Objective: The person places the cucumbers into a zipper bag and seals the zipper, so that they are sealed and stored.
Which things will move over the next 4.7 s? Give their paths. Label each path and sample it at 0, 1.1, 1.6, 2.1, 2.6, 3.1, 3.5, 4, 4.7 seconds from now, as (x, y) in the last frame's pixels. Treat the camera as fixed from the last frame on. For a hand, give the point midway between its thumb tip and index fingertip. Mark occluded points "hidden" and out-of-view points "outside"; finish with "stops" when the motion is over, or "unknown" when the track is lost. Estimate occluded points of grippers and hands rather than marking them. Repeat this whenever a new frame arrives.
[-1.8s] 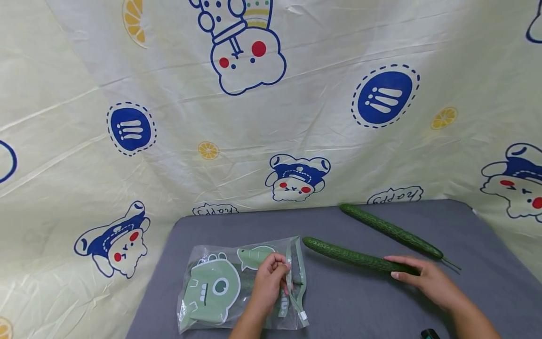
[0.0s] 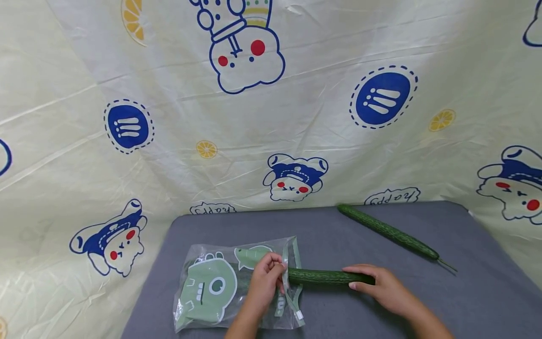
slightly curved green cucumber: (318, 277) (287, 277) (283, 277) (290, 276) (281, 276) (266, 278) (264, 278) (254, 279) (244, 279)
right hand: (353, 273) (323, 272) (321, 272) (327, 272) (319, 271) (304, 273) (312, 272) (312, 275) (296, 274)

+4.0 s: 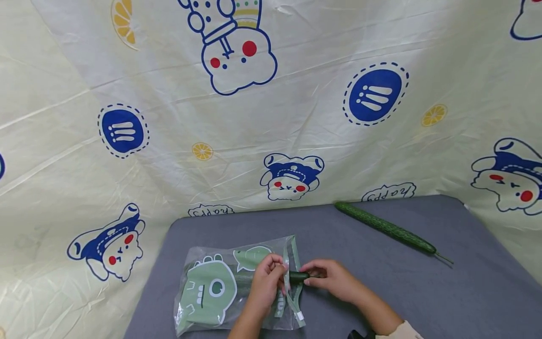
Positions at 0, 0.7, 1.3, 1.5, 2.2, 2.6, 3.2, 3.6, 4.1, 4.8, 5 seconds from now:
slightly curved green cucumber: (253, 279) (244, 279) stops
right hand: (311, 273) (295, 273) (294, 274) (293, 273) (304, 262) (314, 252) (337, 236) (355, 229) (380, 225) (414, 222) (420, 223)

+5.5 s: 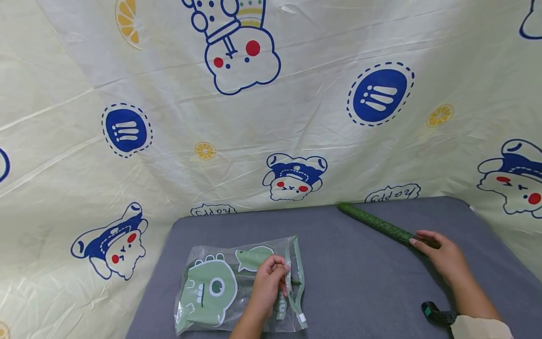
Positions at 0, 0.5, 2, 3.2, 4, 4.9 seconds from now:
straight green cucumber with stem: (389, 227) (387, 228) (379, 234) (358, 260) (333, 268) (306, 267)
right hand: (420, 233) (417, 235) (412, 239) (394, 258) (371, 264) (344, 263)

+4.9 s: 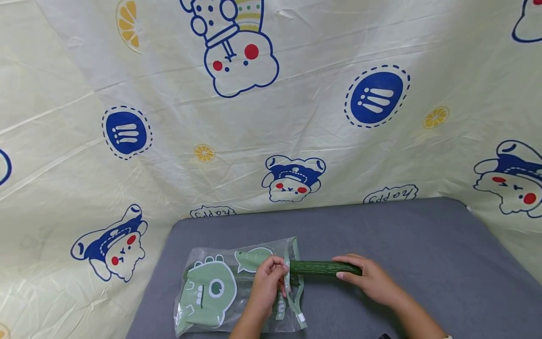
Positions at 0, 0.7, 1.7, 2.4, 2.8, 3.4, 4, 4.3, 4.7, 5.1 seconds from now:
straight green cucumber with stem: (305, 267) (284, 267) (277, 267) (262, 265) (261, 265) (250, 265) (246, 264) (244, 263) (242, 261) (240, 261)
right hand: (342, 264) (322, 263) (323, 262) (309, 260) (314, 260) (303, 261) (303, 262) (300, 259) (297, 257) (293, 259)

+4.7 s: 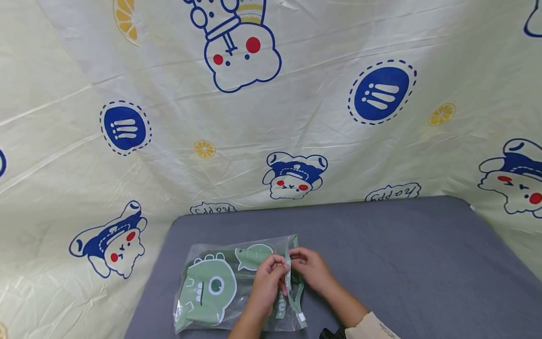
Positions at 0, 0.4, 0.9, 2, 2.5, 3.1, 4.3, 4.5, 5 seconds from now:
clear zipper bag with green monster print: (240, 284) (240, 284) (241, 285) (244, 281) (276, 266) (289, 246) (291, 241) (296, 239) (297, 235)
slightly curved green cucumber: (243, 280) (243, 280) (243, 280) (248, 284) (274, 275) (296, 267) (282, 265) (285, 264) (285, 257)
straight green cucumber with stem: (242, 259) (240, 259) (241, 260) (248, 264) (269, 260) (289, 252) (297, 254) (300, 253) (302, 247)
left hand: (298, 264) (299, 265) (299, 263) (291, 244) (279, 220) (270, 195) (275, 206) (273, 213) (271, 220)
right hand: (297, 256) (294, 257) (295, 260) (303, 254) (311, 233) (330, 217) (350, 183) (354, 179) (357, 171)

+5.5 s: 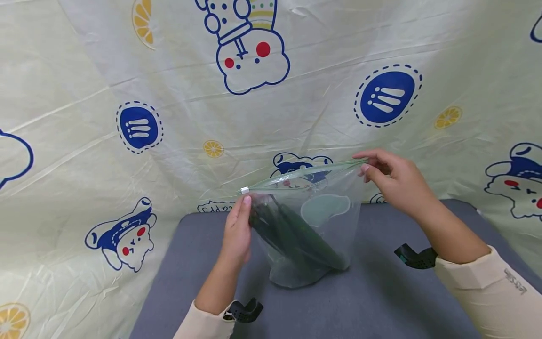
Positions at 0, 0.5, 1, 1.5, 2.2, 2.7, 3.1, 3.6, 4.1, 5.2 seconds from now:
clear zipper bag with green monster print: (303, 225) (304, 222) (310, 222) (320, 222) (321, 222) (321, 222) (321, 223) (318, 221) (313, 221) (309, 223)
slightly curved green cucumber: (288, 241) (288, 237) (293, 236) (300, 235) (301, 235) (300, 235) (301, 236) (299, 235) (295, 235) (291, 236)
straight green cucumber with stem: (305, 234) (306, 232) (311, 230) (318, 228) (320, 229) (319, 229) (320, 229) (318, 229) (316, 229) (312, 230)
left hand: (265, 195) (263, 186) (275, 181) (289, 178) (296, 179) (290, 175) (286, 174) (282, 173) (274, 174) (261, 178)
right hand: (366, 163) (352, 160) (319, 167) (299, 171) (295, 175) (295, 175) (296, 177) (300, 176) (308, 178) (338, 173)

